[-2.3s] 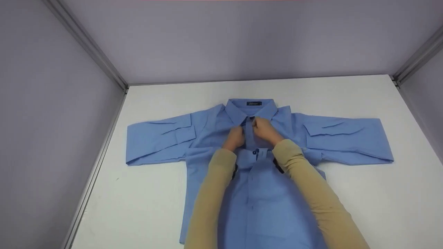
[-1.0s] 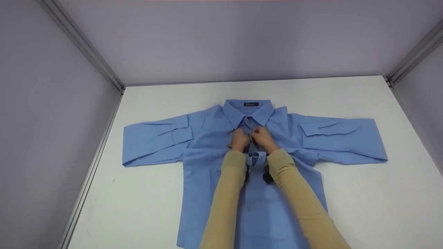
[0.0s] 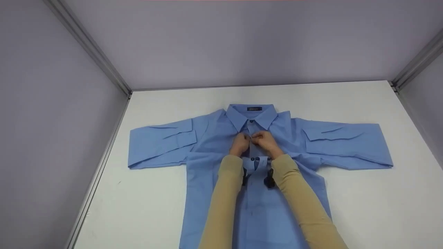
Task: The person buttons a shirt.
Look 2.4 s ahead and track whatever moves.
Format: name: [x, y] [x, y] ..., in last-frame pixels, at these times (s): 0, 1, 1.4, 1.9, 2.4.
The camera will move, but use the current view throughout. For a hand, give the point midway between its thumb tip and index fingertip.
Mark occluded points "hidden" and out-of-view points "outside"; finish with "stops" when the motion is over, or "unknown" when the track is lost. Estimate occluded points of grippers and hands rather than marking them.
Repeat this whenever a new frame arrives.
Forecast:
left hand: [246, 139] [247, 141] [246, 142] [247, 141] [230, 151]
right hand: [251, 138] [251, 140] [253, 141] [252, 138] [268, 143]

